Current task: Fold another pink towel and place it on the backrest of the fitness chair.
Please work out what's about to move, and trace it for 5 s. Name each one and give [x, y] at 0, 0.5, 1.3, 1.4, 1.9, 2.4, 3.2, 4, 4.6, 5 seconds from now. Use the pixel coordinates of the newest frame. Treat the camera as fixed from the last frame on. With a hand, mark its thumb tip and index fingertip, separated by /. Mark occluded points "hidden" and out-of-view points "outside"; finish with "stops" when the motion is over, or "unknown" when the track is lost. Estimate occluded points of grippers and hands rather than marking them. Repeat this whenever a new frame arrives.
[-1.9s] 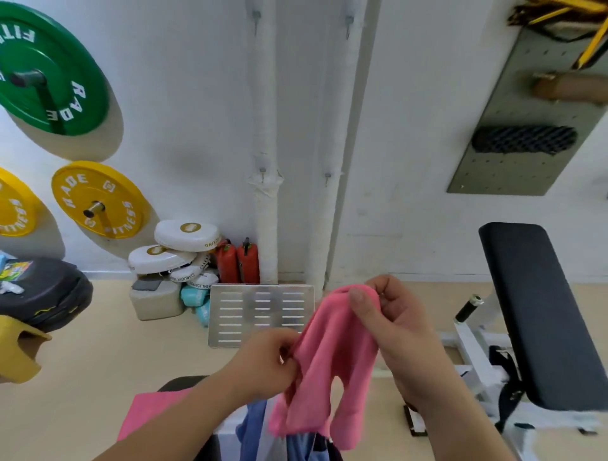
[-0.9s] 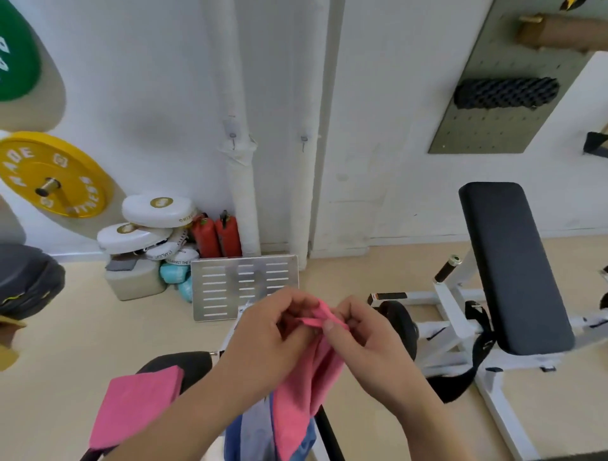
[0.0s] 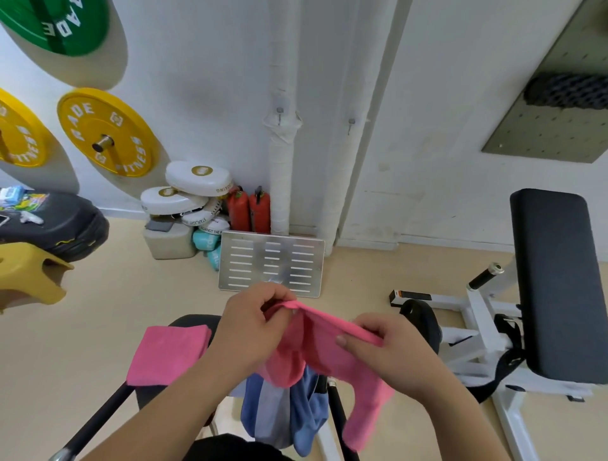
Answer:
pink towel: [325, 354] [317, 346] [318, 346] [323, 340] [339, 363] [335, 371] [335, 366] [370, 339] [363, 316] [359, 323]
left hand: [289, 305]/[297, 302] [278, 307]/[288, 301] [301, 310]/[315, 302] [307, 306]/[319, 288] [336, 308]/[346, 304] [325, 321]/[342, 312] [350, 332]/[355, 309] [302, 321]/[307, 325] [292, 288]/[290, 285] [280, 282]/[284, 283]
right hand: [337, 339]/[349, 346] [353, 341]/[370, 357] [357, 324]/[359, 329] [365, 312]/[362, 320] [343, 313]/[330, 309] [353, 328]/[342, 312] [352, 307]/[350, 302] [462, 289]/[457, 292] [483, 271]/[476, 275] [476, 274]/[467, 278]

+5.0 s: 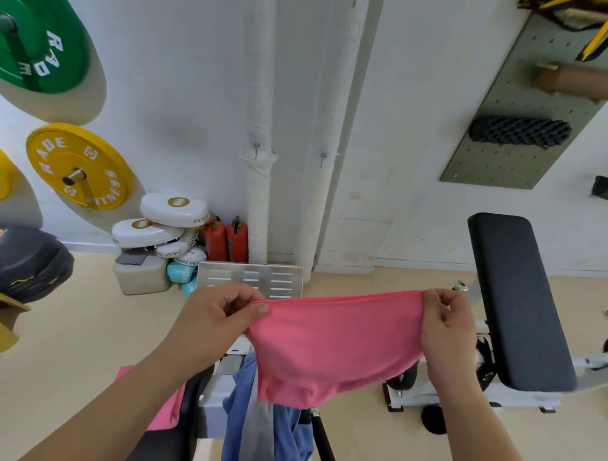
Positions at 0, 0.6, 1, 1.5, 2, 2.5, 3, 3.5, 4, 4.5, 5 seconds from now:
pink towel: [337, 342] [333, 332] [340, 375] [321, 381] [307, 385] [302, 353] [307, 375] [287, 372] [303, 377] [302, 364] [290, 367]
left hand: [262, 307]/[267, 308] [254, 284]/[261, 293] [296, 347]/[292, 340] [315, 347]/[329, 343] [315, 357]/[322, 351] [289, 338]/[293, 338] [276, 310]/[279, 300] [268, 335]/[267, 289] [289, 351]/[280, 319] [265, 347]/[272, 342] [253, 316]/[261, 321]
right hand: [436, 291]/[429, 295] [428, 296]/[422, 298] [404, 326]/[397, 332] [325, 349]/[326, 346] [316, 336]/[304, 357] [329, 356]/[329, 322] [344, 307]/[330, 320] [323, 388]/[337, 346] [342, 363]/[339, 329] [336, 344]/[329, 338] [311, 341]/[298, 353]

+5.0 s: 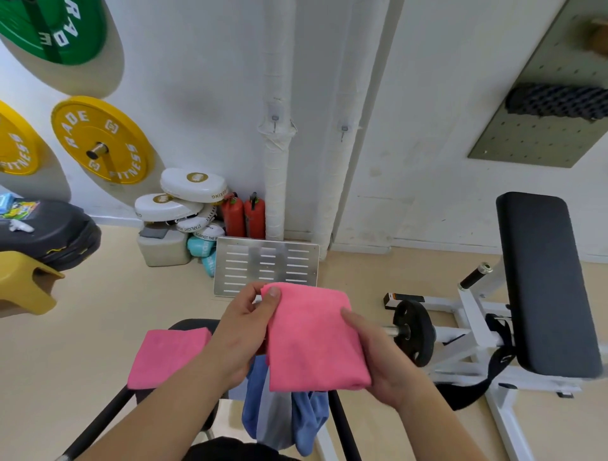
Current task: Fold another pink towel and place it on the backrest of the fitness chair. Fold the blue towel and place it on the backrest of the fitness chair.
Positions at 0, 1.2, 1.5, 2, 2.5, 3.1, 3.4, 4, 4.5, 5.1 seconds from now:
pink towel: [312, 337] [315, 347] [309, 341] [282, 346] [200, 330] [141, 336] [156, 355] [171, 353] [176, 355] [169, 356]
left hand: [275, 286]/[283, 292] [300, 314]/[312, 314] [286, 311]/[295, 323] [290, 328]/[295, 322] [166, 311]/[178, 300] [149, 306]/[156, 301] [116, 361]/[121, 352] [139, 338]/[136, 327] [156, 354]/[171, 336] [254, 355]/[252, 363]
right hand: [333, 313]/[319, 324] [329, 319]/[322, 320] [332, 313]/[323, 320] [297, 319]/[271, 335] [211, 311]/[213, 325] [155, 317]/[156, 309] [161, 328]/[173, 335] [190, 339]/[193, 347] [183, 354]/[203, 337] [286, 363]/[280, 371]

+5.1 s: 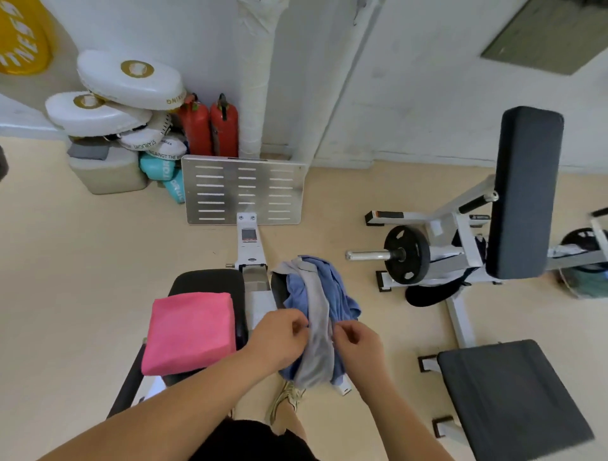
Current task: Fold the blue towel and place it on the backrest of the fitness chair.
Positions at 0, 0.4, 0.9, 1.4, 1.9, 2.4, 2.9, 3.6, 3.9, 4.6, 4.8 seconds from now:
blue towel: [334, 304] [334, 304] [345, 309] [429, 364] [443, 395] [442, 392] outside [448, 425] outside [428, 445] outside
left hand: [301, 329]/[299, 336] [327, 308]/[319, 311] [325, 324]/[327, 323] [409, 310]/[427, 278] [386, 381]/[360, 371] [356, 359]/[394, 360] [463, 400]/[482, 394] [424, 402]/[446, 402] [445, 415]/[474, 409] [378, 362]/[371, 389] [475, 398]/[479, 414]
right hand: [339, 333]/[335, 344] [358, 331]/[353, 328] [347, 310]/[353, 318] [440, 327]/[448, 328] outside [537, 329]/[536, 339] [481, 405]/[497, 422] [467, 384]/[476, 396] [465, 412]/[465, 418] [534, 385]/[538, 399] [472, 415]/[488, 434]

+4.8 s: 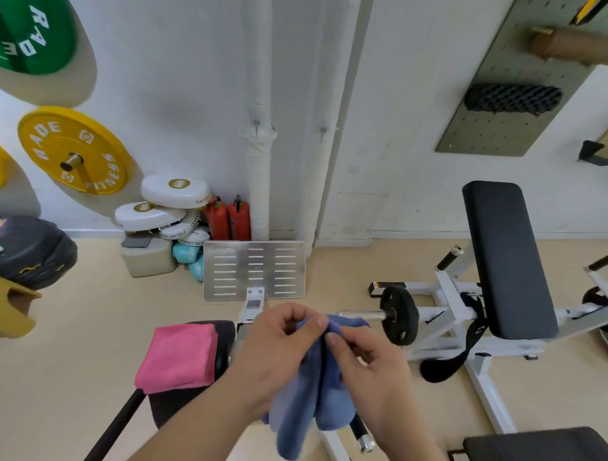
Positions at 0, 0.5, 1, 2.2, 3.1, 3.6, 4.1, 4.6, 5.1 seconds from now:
blue towel: [318, 380] [307, 389] [311, 391] [301, 416] [333, 368] [342, 349] [323, 365] [309, 368] [314, 365]
left hand: [321, 318]/[324, 329] [318, 338]/[326, 328] [316, 340]/[338, 337] [315, 359]/[312, 326] [263, 367]/[280, 370] [273, 347]/[264, 345] [260, 346]/[265, 349] [239, 323]/[249, 325] [298, 341]/[319, 331]
right hand: [330, 340]/[322, 334] [329, 340]/[324, 335] [321, 345]/[314, 337] [317, 366]/[320, 367] [401, 306]/[398, 310] [427, 304]/[423, 309] [416, 312]/[410, 317] [397, 324]/[393, 330] [303, 346]/[305, 353]

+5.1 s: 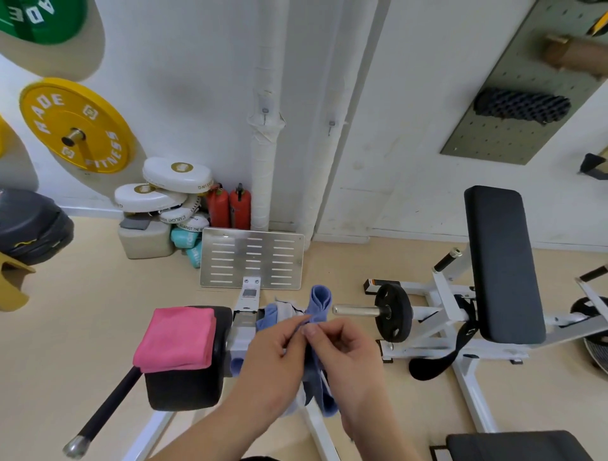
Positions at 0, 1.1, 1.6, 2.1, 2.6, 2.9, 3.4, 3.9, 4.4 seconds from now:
blue towel: [318, 352] [300, 348] [326, 359] [289, 358] [307, 348] [320, 359] [350, 357] [341, 341] [282, 316]
left hand: [304, 328]/[325, 320] [275, 301]/[294, 302] [287, 354]/[285, 317] [267, 315]/[277, 300] [270, 336]/[275, 333] [287, 313]/[294, 312] [332, 341]/[327, 320] [318, 350]/[302, 328] [274, 319]/[272, 307]
right hand: [309, 333]/[310, 340] [333, 336]/[324, 316] [358, 303]/[348, 309] [316, 375]/[327, 330] [340, 332]/[339, 327] [357, 310]/[346, 315] [372, 345]/[369, 336] [361, 338]/[360, 332] [309, 310]/[302, 295]

